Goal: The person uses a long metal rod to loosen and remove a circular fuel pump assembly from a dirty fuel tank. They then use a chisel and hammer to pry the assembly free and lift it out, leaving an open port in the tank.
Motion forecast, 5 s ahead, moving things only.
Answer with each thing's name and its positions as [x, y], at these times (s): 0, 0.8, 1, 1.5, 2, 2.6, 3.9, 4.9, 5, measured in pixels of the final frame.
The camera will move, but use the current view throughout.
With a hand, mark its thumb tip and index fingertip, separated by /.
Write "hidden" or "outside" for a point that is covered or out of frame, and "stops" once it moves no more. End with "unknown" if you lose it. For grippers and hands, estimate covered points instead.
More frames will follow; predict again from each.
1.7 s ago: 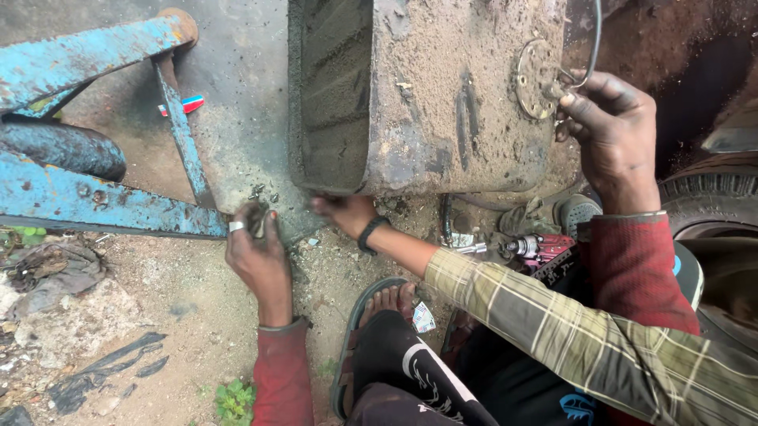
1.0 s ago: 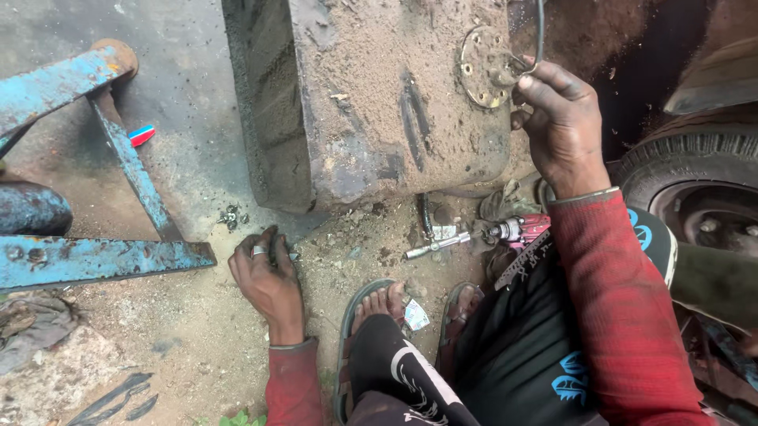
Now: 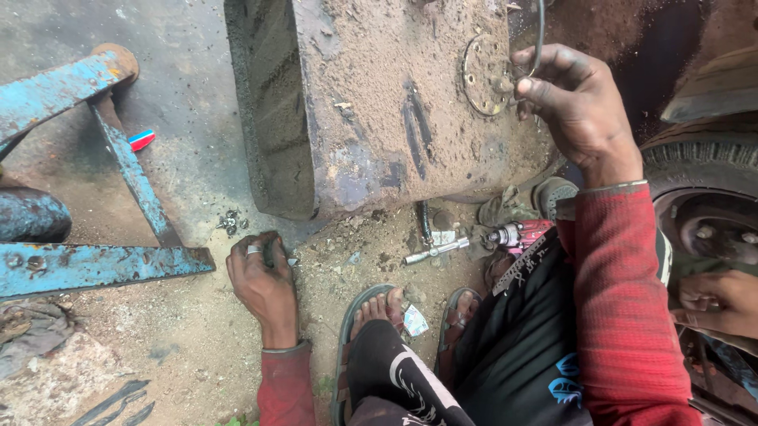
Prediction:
small dark screw: hidden hidden hidden hidden hidden [263, 236] [413, 270] [407, 270] [402, 266]
left hand: [275, 245]/[267, 237] [274, 244]/[266, 235] [275, 244]/[269, 234] [269, 241]/[271, 240] [275, 243]/[274, 235] [273, 240]/[269, 227] [406, 271]/[415, 268] [395, 270]/[401, 269] [388, 267]/[394, 262]
right hand: [522, 87]/[520, 61] [515, 70]/[511, 67] [519, 69]/[509, 67] [552, 112]/[550, 98] [451, 272]/[443, 259] [441, 275]/[436, 262] [425, 278]/[424, 263] [419, 284]/[415, 256] [418, 283]/[414, 249]

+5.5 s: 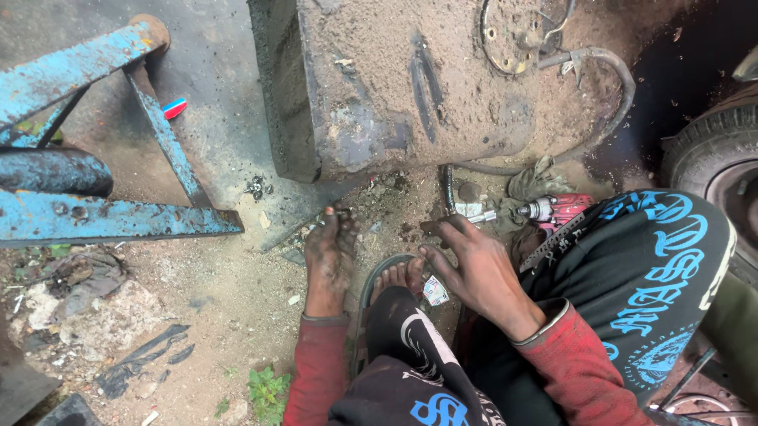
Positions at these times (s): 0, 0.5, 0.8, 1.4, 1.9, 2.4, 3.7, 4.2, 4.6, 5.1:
dirty olive-green rag: [537, 181] [537, 181] [537, 181] [537, 181] [537, 181] [537, 181] [534, 188] [533, 178] [562, 203] [520, 275]
red cordless impact driver: [561, 211] [561, 211] [561, 211] [561, 211] [561, 211] [547, 246] [538, 268] stops
small dark screw: [340, 212] [254, 203] hidden hidden hidden hidden hidden hidden hidden hidden
left hand: [331, 211]/[341, 209] [261, 211]/[248, 196] [280, 211]/[266, 196] [212, 231]/[156, 219] [414, 213]/[440, 133] [435, 292]/[428, 262] [454, 308]/[445, 259] [487, 323]/[458, 289] [488, 311]/[467, 283] [444, 302]/[496, 265]
right hand: [429, 252]/[425, 224] [429, 254]/[429, 227] [430, 265]/[435, 249] [469, 278]/[433, 234] [605, 250]/[585, 211] [552, 348]/[541, 292] [532, 249]/[509, 196] [513, 182]/[517, 180] [549, 225]/[541, 210] [501, 343]/[489, 326]

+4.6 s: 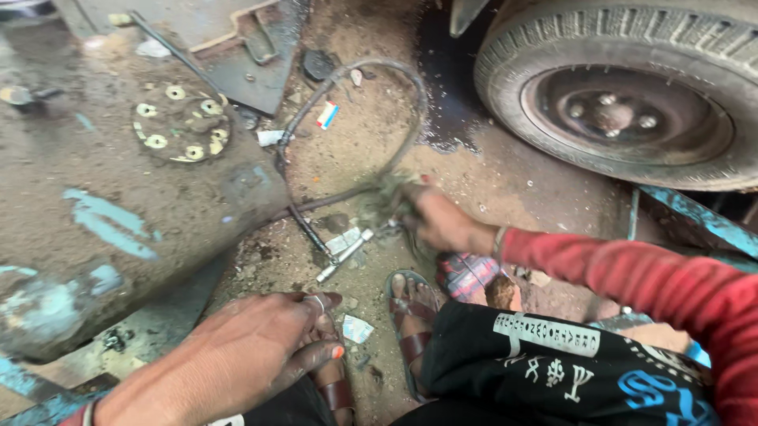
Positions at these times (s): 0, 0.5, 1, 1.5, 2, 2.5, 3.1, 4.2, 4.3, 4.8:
dirty olive-green rag: [393, 199] [329, 311] [316, 292] [317, 307] [317, 292] [320, 280] [317, 279] [304, 273] stops
left hand: [332, 354]/[315, 332] [309, 360]/[340, 297] [297, 334]/[295, 321] [323, 356]/[303, 307] [292, 359]/[300, 323] [304, 348]/[308, 328] [288, 346]/[305, 342] [306, 344]/[312, 305] [309, 342]/[315, 305] [325, 344]/[315, 305]
right hand: [401, 220]/[387, 212] [349, 383]/[351, 362] [340, 340]/[328, 295] [338, 330]/[325, 312] [417, 273]/[386, 244] [445, 331]/[434, 302] [458, 307]/[439, 284] [694, 199]/[710, 147] [715, 197]/[739, 155] [697, 350]/[662, 95]

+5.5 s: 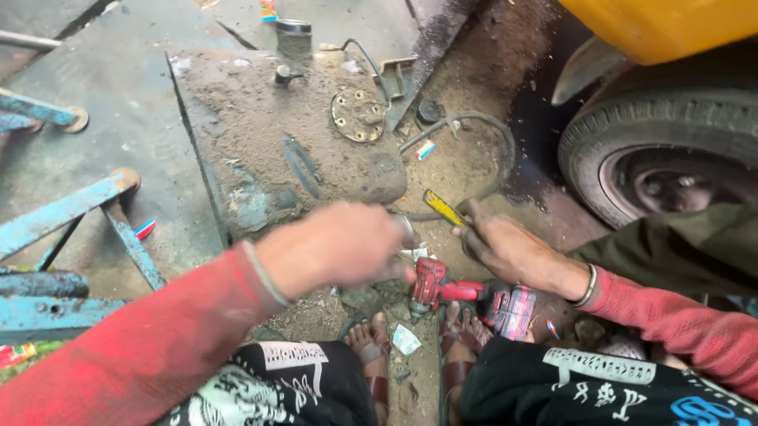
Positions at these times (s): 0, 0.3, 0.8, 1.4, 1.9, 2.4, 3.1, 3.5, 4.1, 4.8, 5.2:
yellow hacksaw blade: [448, 212] [409, 162] [390, 140] [375, 122] [411, 133] [435, 125] [409, 191] [423, 178] [410, 187] [446, 157] [440, 168]
left hand: [408, 280]/[388, 245] [339, 135]/[327, 91] [356, 135]/[343, 84] [358, 137]/[342, 87] [356, 134]/[341, 87] [356, 138]/[340, 87] [356, 138]/[340, 85] [355, 138]/[339, 86] [346, 140]/[339, 82] [354, 145]/[329, 89] [356, 147]/[334, 84]
right hand: [458, 228]/[465, 223] [443, 187]/[435, 168] [411, 168]/[401, 129] [400, 157]/[391, 118] [435, 153]/[423, 134] [444, 131]/[444, 123] [404, 186]/[395, 168] [415, 179]/[404, 153] [402, 190]/[394, 169] [434, 159]/[431, 145] [430, 172]/[424, 157]

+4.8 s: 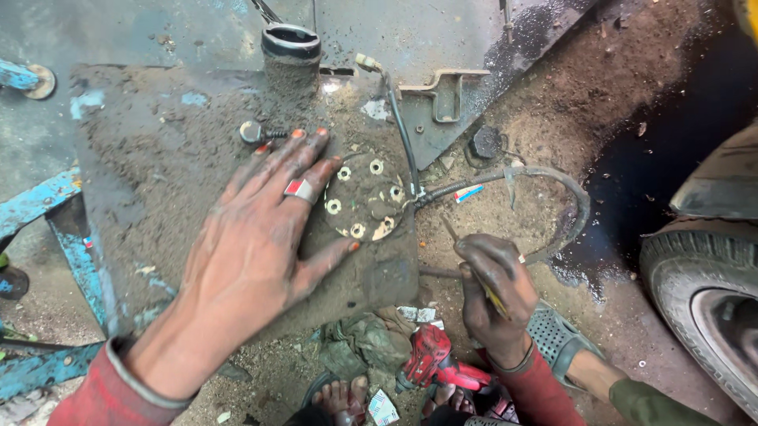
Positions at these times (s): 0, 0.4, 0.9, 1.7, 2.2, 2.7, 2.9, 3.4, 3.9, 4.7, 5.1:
yellow hacksaw blade: [480, 275] [470, 274] [459, 273] [465, 271] [465, 270] [461, 264] [460, 262] [460, 215] [468, 134] [455, 158] [444, 174]
left hand: [345, 247]/[324, 160] [347, 251]/[334, 151] [353, 248]/[337, 149] [361, 248]/[337, 154] [361, 253]/[340, 172] [356, 251]/[360, 162] [350, 251]/[360, 173] [332, 239]/[329, 134] [317, 226]/[316, 142] [342, 239]/[327, 162] [345, 234]/[331, 169]
right hand: [464, 261]/[464, 247] [457, 262]/[453, 246] [450, 265]/[444, 249] [453, 258]/[449, 247] [451, 261]/[450, 254] [455, 262]/[451, 251] [454, 260]/[450, 251] [423, 220]/[432, 198] [421, 149]/[427, 181] [420, 162]/[420, 160] [411, 169]/[414, 169]

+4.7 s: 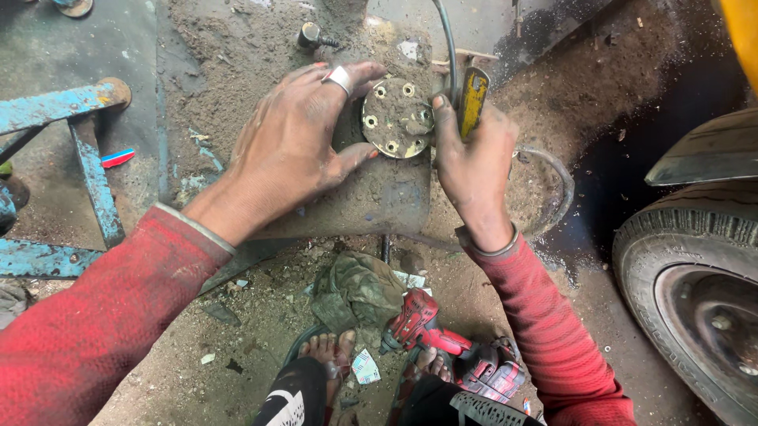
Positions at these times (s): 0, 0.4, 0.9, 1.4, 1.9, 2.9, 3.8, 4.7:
yellow hacksaw blade: [473, 102] [462, 116] [456, 145] [459, 166] [456, 161] [493, 183] [331, 284] [451, 218]
left hand: [371, 151]/[376, 67] [372, 150]/[374, 81] [374, 150]/[378, 99] [378, 153]/[379, 106] [369, 155]/[377, 107] [377, 149]/[378, 103] stops
right hand: [443, 102]/[441, 103] [434, 107]/[435, 110] [426, 127]/[431, 119] [423, 134]/[426, 121] [421, 143]/[427, 126] [487, 196]/[498, 188] [338, 264]/[335, 232] [442, 211]/[437, 176]

